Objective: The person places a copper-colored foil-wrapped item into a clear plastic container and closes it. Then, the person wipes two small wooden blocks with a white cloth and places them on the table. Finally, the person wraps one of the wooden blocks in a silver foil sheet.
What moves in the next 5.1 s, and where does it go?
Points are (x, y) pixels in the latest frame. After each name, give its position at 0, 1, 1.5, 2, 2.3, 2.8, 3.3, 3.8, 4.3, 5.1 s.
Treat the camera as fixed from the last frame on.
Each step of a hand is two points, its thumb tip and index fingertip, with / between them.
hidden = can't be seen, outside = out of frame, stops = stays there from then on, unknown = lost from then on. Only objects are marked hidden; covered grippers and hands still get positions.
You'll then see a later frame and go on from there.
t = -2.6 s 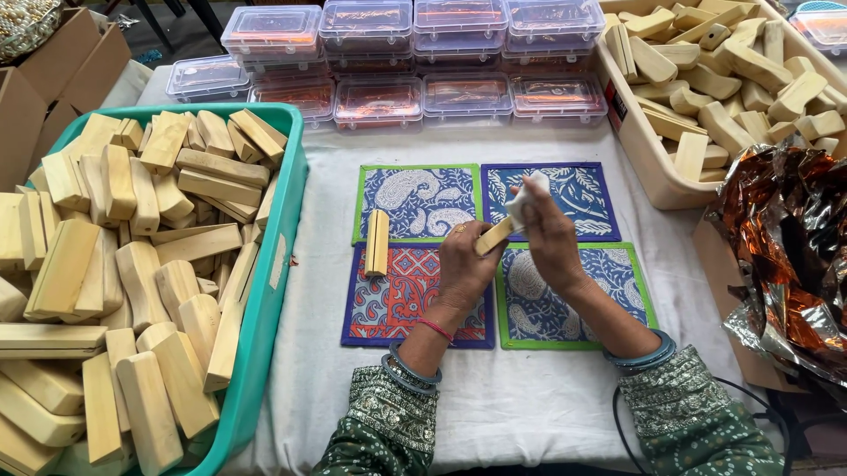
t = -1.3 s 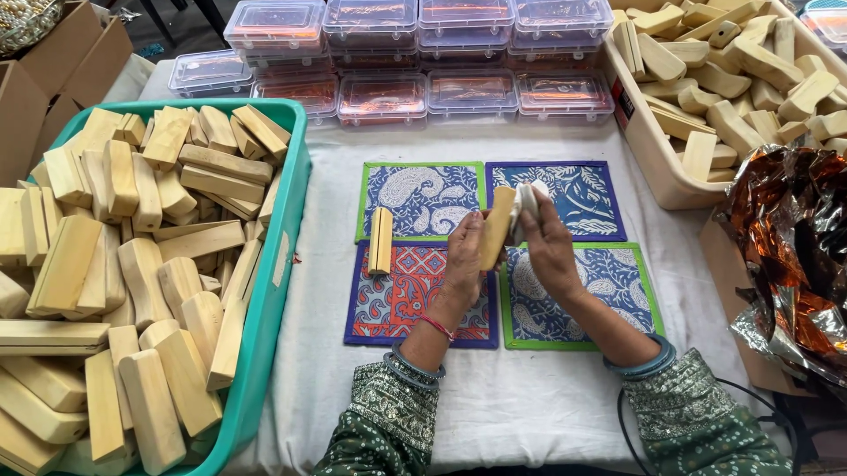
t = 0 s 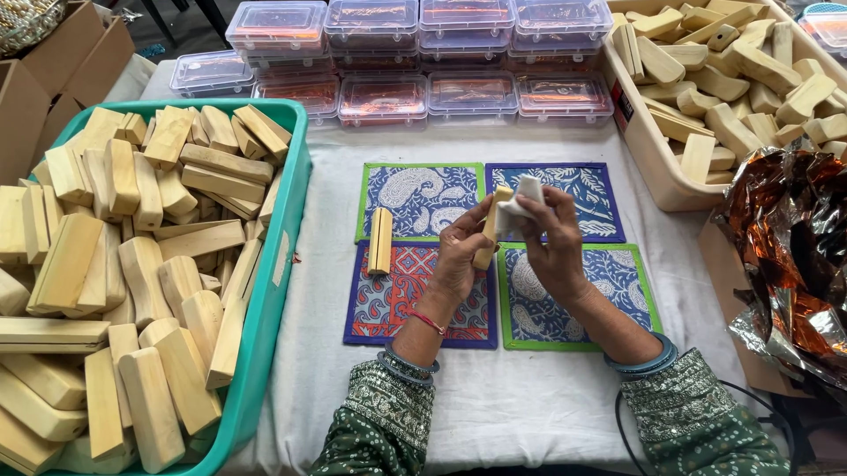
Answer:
smooth curved wooden block: (491, 227) (474, 222) (499, 221) (469, 220) (477, 224) (484, 232) (475, 217) (462, 218) (482, 223) (488, 206)
white cloth: (517, 209) (468, 260) (529, 209) (481, 252) (506, 219) (482, 216) (468, 242) (499, 228) (506, 212) (540, 198)
left hand: (488, 242)/(492, 200) (453, 211)/(470, 201) (478, 219)/(485, 192) (441, 209)/(466, 197) (444, 208)/(471, 193) (442, 208)/(481, 196) (425, 205)/(474, 192) (446, 203)/(463, 194) (471, 210)/(484, 205) (453, 207)/(458, 207)
right hand: (518, 219)/(515, 199) (473, 274)/(468, 258) (523, 212)/(524, 199) (481, 268)/(472, 254) (508, 230)/(509, 202) (493, 240)/(479, 225) (476, 271)/(456, 256) (506, 243)/(500, 240) (498, 238)/(493, 205) (521, 217)/(530, 195)

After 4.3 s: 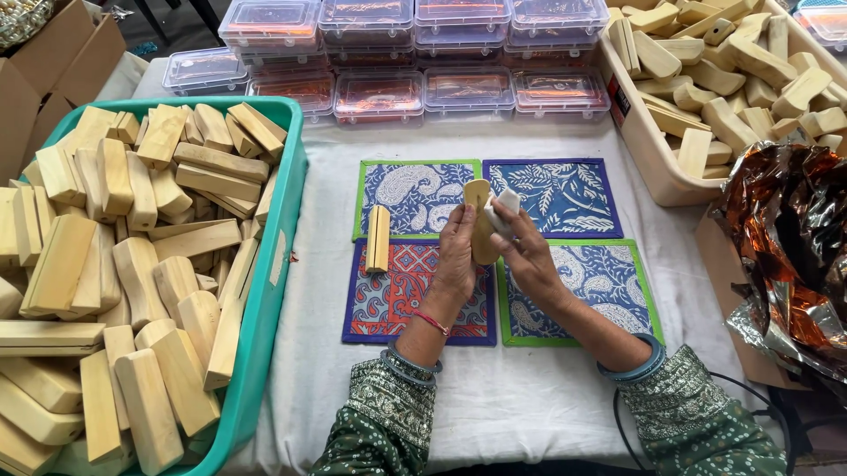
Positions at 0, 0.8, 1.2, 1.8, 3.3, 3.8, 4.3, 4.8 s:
smooth curved wooden block: (480, 221) (487, 204) (509, 197) (497, 196) (472, 200) (479, 226) (454, 208) (468, 223)
white cloth: (504, 209) (539, 195) (538, 203) (516, 202) (510, 217) (507, 204) (466, 255) (493, 209)
left hand: (469, 207)/(482, 202) (452, 204)/(456, 204) (508, 227)/(509, 223) (505, 224)/(503, 225) (471, 208)/(489, 215) (454, 205)/(489, 214) (428, 196)/(457, 201) (452, 205)/(475, 205)
right hand: (496, 235)/(491, 202) (520, 214)/(529, 192) (528, 215)/(528, 196) (521, 220)/(510, 203) (495, 238)/(498, 219) (497, 231)/(490, 211) (478, 281)/(472, 273) (488, 243)/(476, 221)

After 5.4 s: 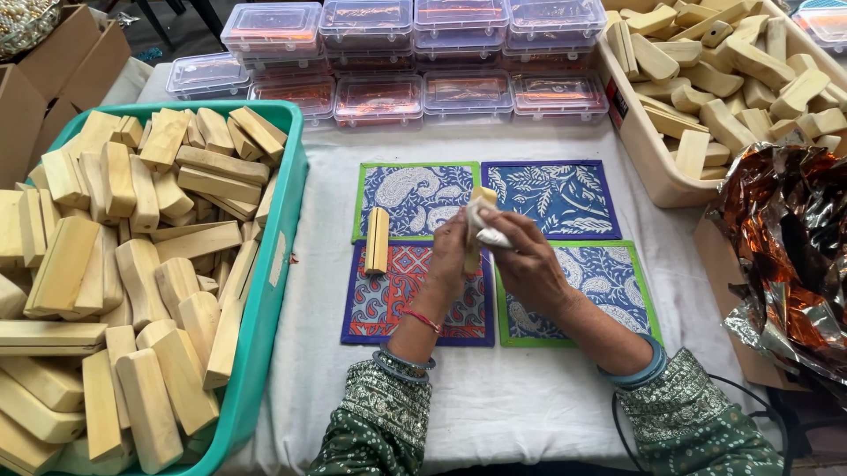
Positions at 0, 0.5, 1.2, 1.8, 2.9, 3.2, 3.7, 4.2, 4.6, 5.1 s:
smooth curved wooden block: (476, 227) (486, 231) (467, 214) (495, 217) (479, 188) (408, 197) (348, 242) (356, 233) (375, 243) (375, 243)
white cloth: (486, 229) (509, 209) (511, 226) (536, 192) (490, 237) (495, 227) (488, 234) (500, 224) (606, 200) (664, 237)
left hand: (460, 211)/(482, 218) (472, 213)/(485, 194) (453, 210)/(433, 179) (492, 225)/(481, 216) (469, 212)/(467, 192) (408, 219)/(395, 195) (349, 250)/(340, 240) (386, 253)/(354, 226) (509, 253)/(498, 222) (514, 270)/(510, 242)
right hand: (490, 248)/(480, 238) (511, 217)/(502, 193) (497, 234)/(497, 220) (523, 215)/(531, 183) (490, 253)/(485, 227) (491, 247)/(486, 228) (487, 254)/(482, 232) (495, 243)/(491, 220) (604, 223)/(608, 198) (641, 292)/(666, 251)

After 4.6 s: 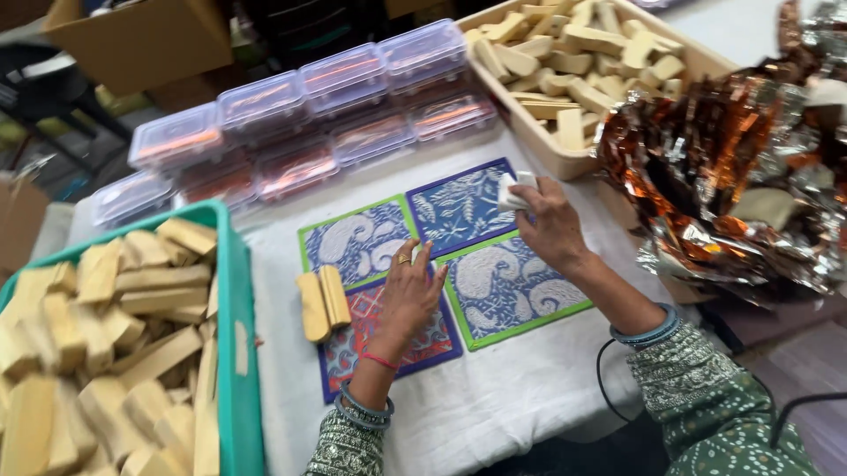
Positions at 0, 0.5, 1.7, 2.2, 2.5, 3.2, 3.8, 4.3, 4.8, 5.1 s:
white cloth: (515, 192) (574, 207) stops
copper and silver foil sheet: hidden hidden (754, 146) (761, 153) (778, 151) (750, 138) (617, 135) (484, 199) (460, 224) (476, 233)
left hand: (443, 269)/(426, 243) (454, 282)/(444, 257) (454, 282)/(443, 256) (454, 283)/(442, 257) (452, 283)/(441, 257) (708, 219)/(691, 211) (632, 259)/(626, 246) (411, 262)/(410, 239) (453, 271)/(447, 248) (463, 268)/(466, 251)
right hand: (516, 214)/(511, 191) (569, 264)/(576, 220) (739, 187)/(745, 187) (795, 173)/(785, 184) (816, 166)/(801, 175) (795, 159)/(787, 169) (713, 126)/(705, 133) (539, 195)/(534, 199) (511, 226)/(512, 232) (523, 221)/(521, 227)

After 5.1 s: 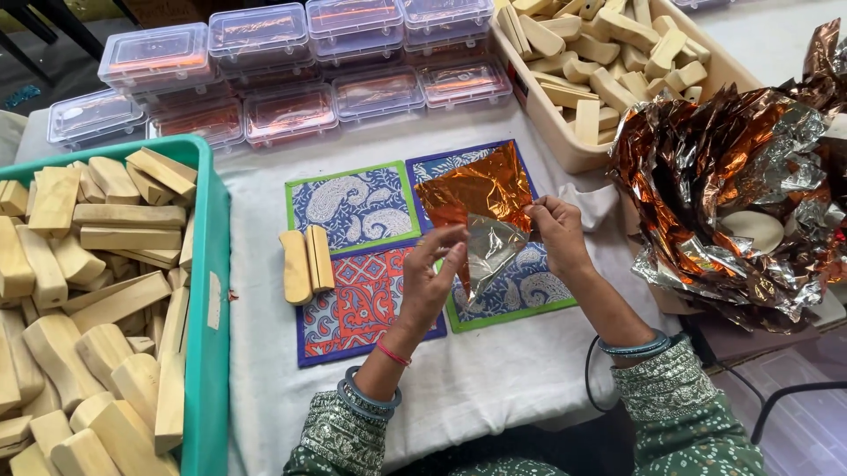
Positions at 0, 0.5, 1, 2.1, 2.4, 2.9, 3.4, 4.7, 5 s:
copper and silver foil sheet: (479, 212) (465, 206) (433, 219) (437, 237) (440, 253) (445, 265) (450, 254) (436, 259) (438, 240)
left hand: (464, 245)/(470, 228) (474, 246)/(471, 222) (422, 229)/(433, 216) (412, 231)/(430, 230) (430, 238)/(448, 236) (418, 235)/(422, 236) (411, 235)/(409, 225) (462, 264)/(447, 231) (463, 264)/(447, 224)
right hand: (530, 205)/(526, 211) (513, 219)/(510, 225) (488, 235)/(487, 216) (482, 263)/(471, 197) (473, 261)/(460, 226) (468, 258)/(453, 242) (466, 260)/(468, 223) (462, 238)/(461, 218) (354, 257)/(341, 246)

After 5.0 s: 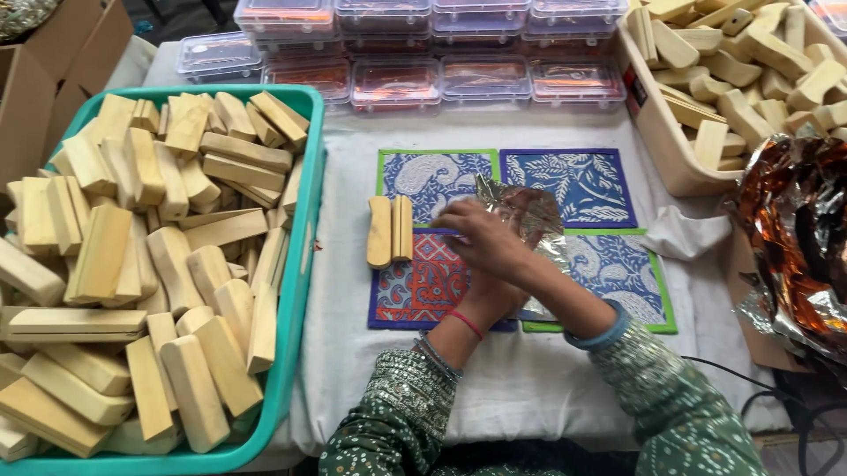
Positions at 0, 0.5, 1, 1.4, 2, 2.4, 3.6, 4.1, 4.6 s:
smooth curved wooden block: (379, 231) (379, 231) (378, 241) (392, 230) (507, 199) (509, 200) (515, 209) stops
copper and silver foil sheet: (524, 238) (516, 233) (519, 230) (520, 233) (519, 251) (525, 256) (520, 255) (519, 252) (523, 260)
left hand: (545, 267)/(537, 223) (550, 272)/(542, 224) (545, 265)/(546, 226) (554, 273)/(544, 228) (549, 265)/(539, 221) (550, 266)/(543, 224) (551, 274)/(536, 246) (551, 272)/(539, 243) (523, 237)/(518, 205)
right hand: (444, 237)/(434, 223) (383, 278)/(359, 211) (394, 259)/(362, 237) (397, 253)/(387, 215) (513, 212)/(510, 185) (513, 209)/(510, 187) (515, 208)/(515, 189) (518, 195)/(521, 185) (528, 202)/(527, 198)

